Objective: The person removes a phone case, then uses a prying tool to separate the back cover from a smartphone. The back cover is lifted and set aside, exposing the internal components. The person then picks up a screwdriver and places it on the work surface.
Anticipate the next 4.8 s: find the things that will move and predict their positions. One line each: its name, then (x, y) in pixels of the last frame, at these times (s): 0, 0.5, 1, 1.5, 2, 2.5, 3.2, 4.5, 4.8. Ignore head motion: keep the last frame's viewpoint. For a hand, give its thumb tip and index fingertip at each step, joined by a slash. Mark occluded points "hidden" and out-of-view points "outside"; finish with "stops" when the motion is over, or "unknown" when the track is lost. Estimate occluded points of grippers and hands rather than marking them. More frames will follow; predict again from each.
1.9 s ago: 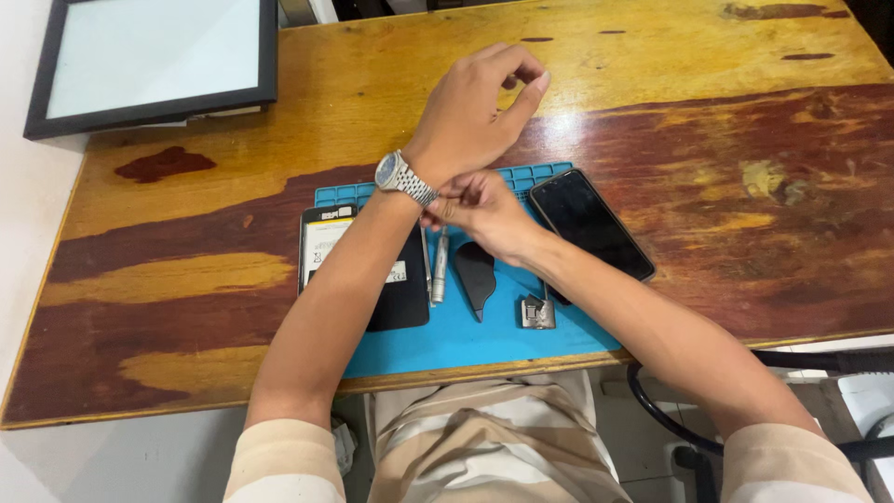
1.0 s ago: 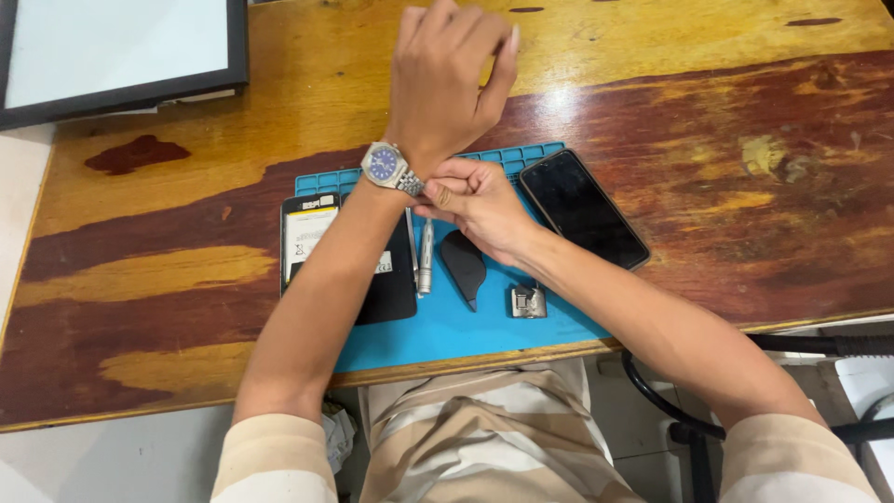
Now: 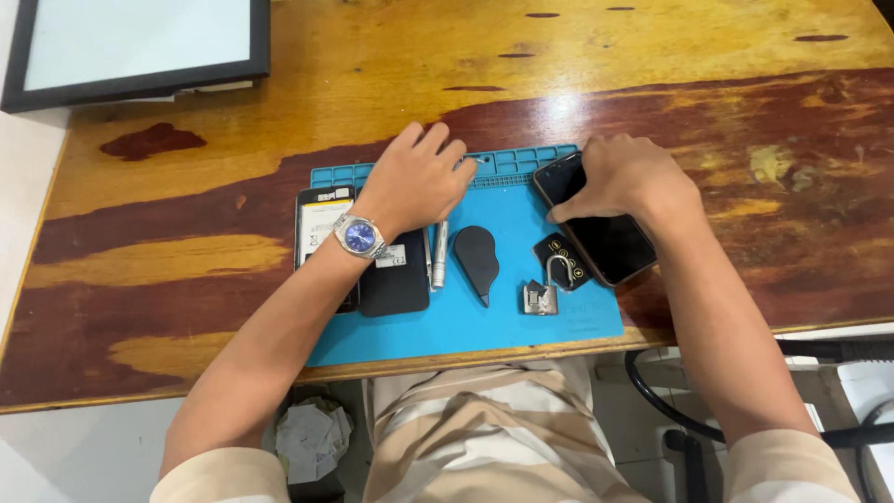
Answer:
black smartphone: (596, 221) (495, 163) (437, 142) (437, 146) (422, 142) (423, 138) (431, 147) (408, 136) (408, 137)
brown phone case: (596, 224) (491, 163) (444, 139) (444, 142) (431, 137) (432, 134) (443, 143) (409, 121) (410, 122)
left hand: (469, 179)/(457, 169) (487, 156)/(484, 140) (445, 125)/(443, 110) (470, 138)/(441, 127) (476, 142)/(424, 110) (477, 144)/(421, 104) (470, 127)/(434, 112) (415, 116)/(431, 124) (423, 121)/(426, 117)
right hand: (553, 223)/(600, 162) (478, 130)/(519, 104) (490, 202)/(481, 157) (489, 216)/(482, 176) (481, 211)/(470, 167) (475, 194)/(481, 161) (490, 219)/(467, 165) (486, 189)/(479, 152) (488, 177)/(493, 159)

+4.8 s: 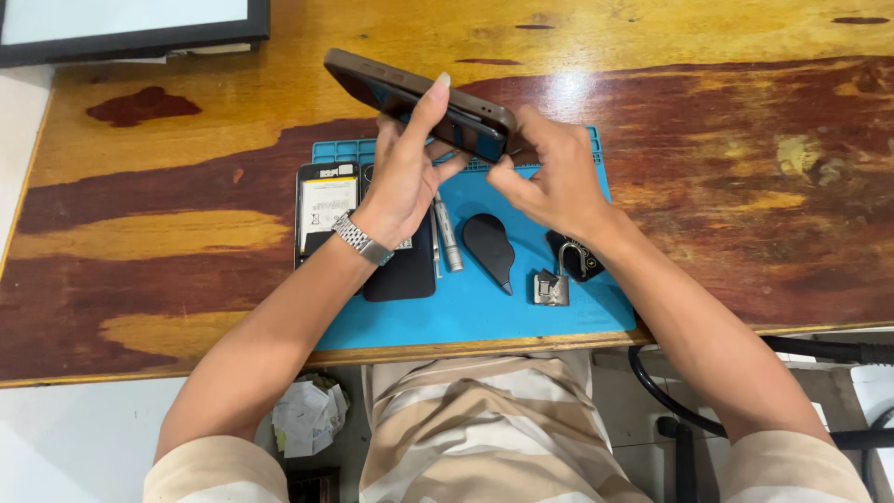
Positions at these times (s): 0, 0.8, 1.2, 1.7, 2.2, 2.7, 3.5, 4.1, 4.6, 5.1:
black smartphone: (420, 113) (445, 135) (437, 155) (447, 149) (464, 146) (451, 135) (432, 124) (371, 94) (371, 95) (374, 100)
brown phone case: (423, 96) (472, 111) (586, 89) (574, 141) (591, 140) (591, 140) (591, 140) (577, 143) (676, 213) (676, 213)
folded white paper with blue print: hidden hidden (448, 176) (450, 158) (451, 138) (453, 116) (510, 139) (513, 202) stops
left hand: (433, 96)/(435, 92) (469, 133)/(481, 143) (444, 162)/(477, 149) (469, 168)/(472, 128) (489, 168)/(474, 124) (464, 127)/(476, 136) (467, 134)/(426, 102) (396, 93)/(383, 92) (397, 99)/(383, 96) (398, 102)/(386, 98)
right hand: (499, 159)/(504, 140) (515, 161)/(519, 145) (647, 61)/(638, 92) (599, 116)/(625, 111) (488, 168)/(473, 143) (480, 183)/(462, 146) (502, 157)/(493, 131) (608, 176)/(610, 155) (559, 288)/(572, 235) (518, 282)/(532, 273)

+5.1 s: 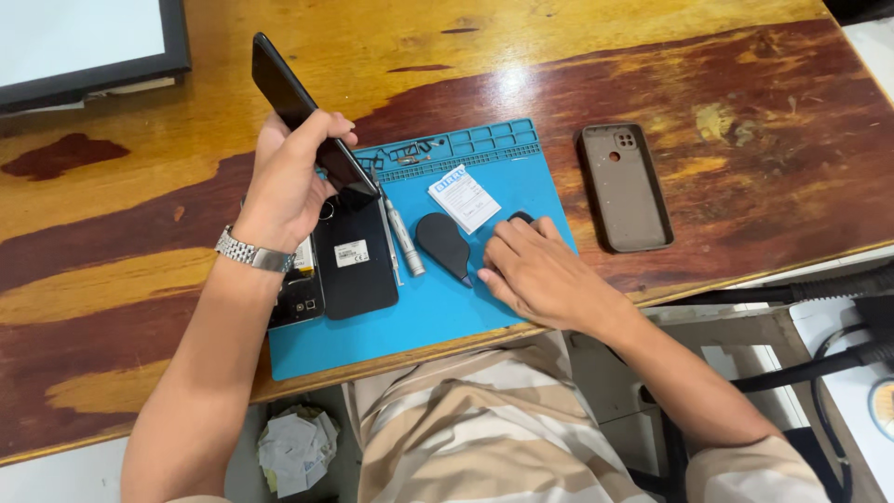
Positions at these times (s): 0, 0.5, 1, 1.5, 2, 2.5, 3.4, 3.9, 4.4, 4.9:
black smartphone: (314, 119) (312, 115) (218, 108) (265, 115) (282, 132) (297, 145) (261, 129) (241, 113) (250, 122) (277, 140)
metal padlock: (515, 271) (515, 271) (515, 271) (515, 271) (515, 271) (515, 271) (282, 157) (269, 138) (267, 148) (271, 147)
left hand: (339, 118)/(327, 115) (341, 111)/(319, 104) (263, 106)/(194, 77) (307, 127)/(236, 53) (323, 143)/(258, 80) (333, 157)/(279, 103) (291, 120)/(276, 84) (279, 102)/(255, 60) (280, 105)/(262, 82) (315, 147)/(271, 99)
right hand: (486, 277)/(498, 266) (537, 147)/(559, 152) (331, 124)/(351, 126) (280, 164)/(234, 126) (309, 155)/(276, 122) (482, 204)/(472, 176) (301, 145)/(305, 137) (291, 122)/(297, 124) (296, 154)/(286, 147) (478, 199)/(459, 153)

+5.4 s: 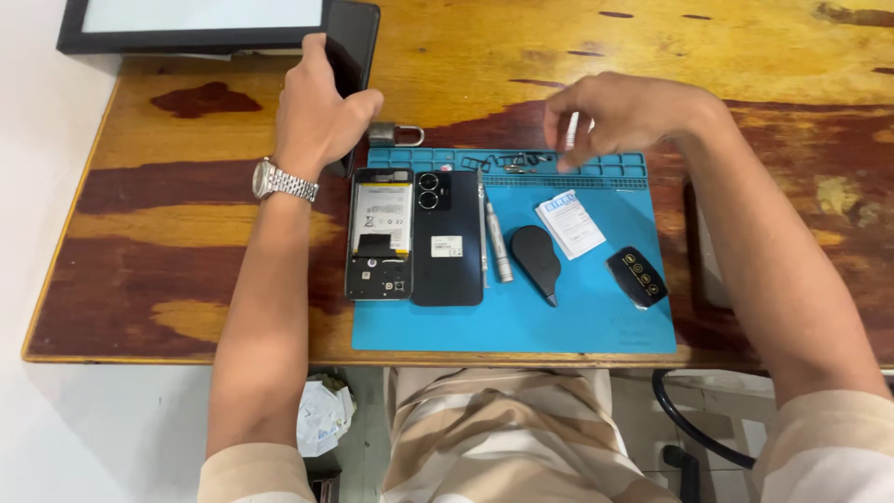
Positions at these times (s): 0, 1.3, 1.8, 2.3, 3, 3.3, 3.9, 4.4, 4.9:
black smartphone: (349, 87) (372, 141) (374, 138) (386, 135) (489, 184) (495, 160) (393, 84) (422, 96) (484, 166)
folded white paper with blue print: (570, 224) (473, 88) (406, 118) (415, 123) stops
black teardrop-shaped blower: (535, 258) (535, 258) (535, 258) (535, 258) (653, 209) (659, 205) (676, 194) stops
silver screwdriver: (497, 242) (497, 242) (497, 242) (497, 242) (497, 242) (497, 242) (437, 233) (410, 217) (410, 217)
left hand: (381, 90)/(333, 28) (397, 149)/(399, 139) (399, 153)/(401, 128) (414, 157)/(404, 106) (524, 196)/(493, 164) (517, 154)/(505, 154) (395, 45)/(401, 76) (435, 61)/(433, 76) (509, 140)/(512, 146)
right hand: (564, 182)/(562, 156) (463, 77)/(459, 75) (388, 115)/(391, 97) (443, 86)/(438, 71) (628, 200)/(659, 178) (541, 220)/(561, 193) (427, 225)/(434, 202) (474, 253)/(475, 208) (586, 274)/(604, 235)

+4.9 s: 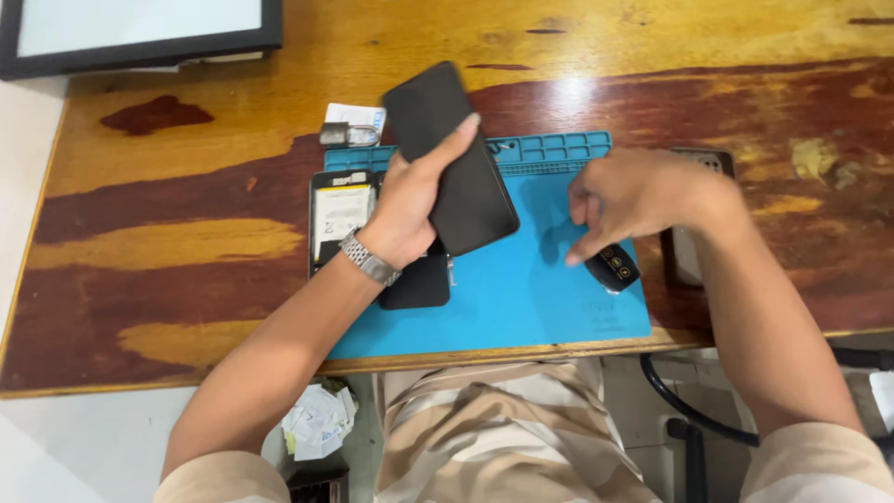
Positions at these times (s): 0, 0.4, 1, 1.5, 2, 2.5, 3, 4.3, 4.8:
black smartphone: (451, 158) (456, 181) (472, 190) (466, 191) (481, 193) (483, 196) (487, 197) (493, 198) (496, 198)
black pry card with gold icons: (610, 265) (608, 255) (604, 239) (610, 264) (541, 188) (524, 149) (529, 150) stops
left hand: (473, 129)/(479, 134) (401, 106)/(467, 136) (428, 120)/(482, 140) (421, 120)/(467, 142) (446, 127)/(475, 150) (452, 137)/(479, 154) (468, 141)/(485, 148) (487, 148)/(496, 146) (491, 147)/(497, 143)
right hand: (566, 259)/(583, 217) (573, 286)/(573, 213) (609, 246)/(616, 203) (598, 273)/(632, 231) (527, 193)/(540, 197) (493, 164)/(509, 191) (504, 161)/(528, 188) (517, 167)/(551, 186) (519, 158)/(552, 178)

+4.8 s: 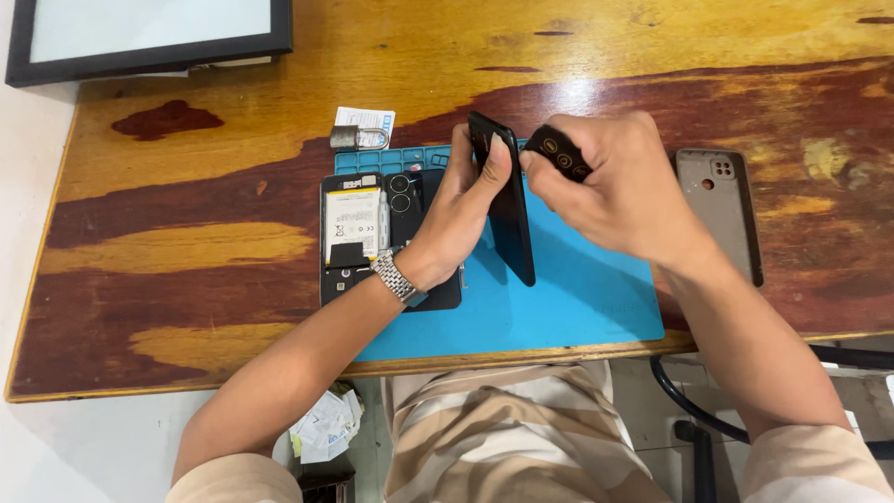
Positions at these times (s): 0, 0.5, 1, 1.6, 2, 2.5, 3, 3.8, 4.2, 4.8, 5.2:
black smartphone: (504, 200) (502, 199) (511, 193) (512, 191) (509, 192) (508, 190) (505, 192) (490, 198) stops
black pry card with gold icons: (559, 155) (561, 161) (578, 143) (578, 137) (569, 143) (565, 152) (556, 157) (543, 168) (546, 170) (538, 136) (520, 161)
left hand: (500, 149)/(506, 145) (501, 152)/(504, 143) (520, 165)/(510, 137) (516, 157)/(514, 128) (511, 155)/(516, 127) (509, 152)/(515, 122) (498, 151)/(524, 131) (487, 162)/(503, 176) (491, 162)/(503, 172) (481, 157)/(498, 178) (480, 158)/(497, 171)
right hand: (529, 159)/(562, 180) (531, 168)/(558, 199) (544, 150)/(559, 175) (544, 142)/(554, 163) (537, 146)/(547, 167) (534, 153)/(549, 175) (533, 156)/(541, 181) (516, 160)/(522, 186) (519, 158)/(532, 193) (543, 133)/(502, 119) (518, 149)/(527, 151)

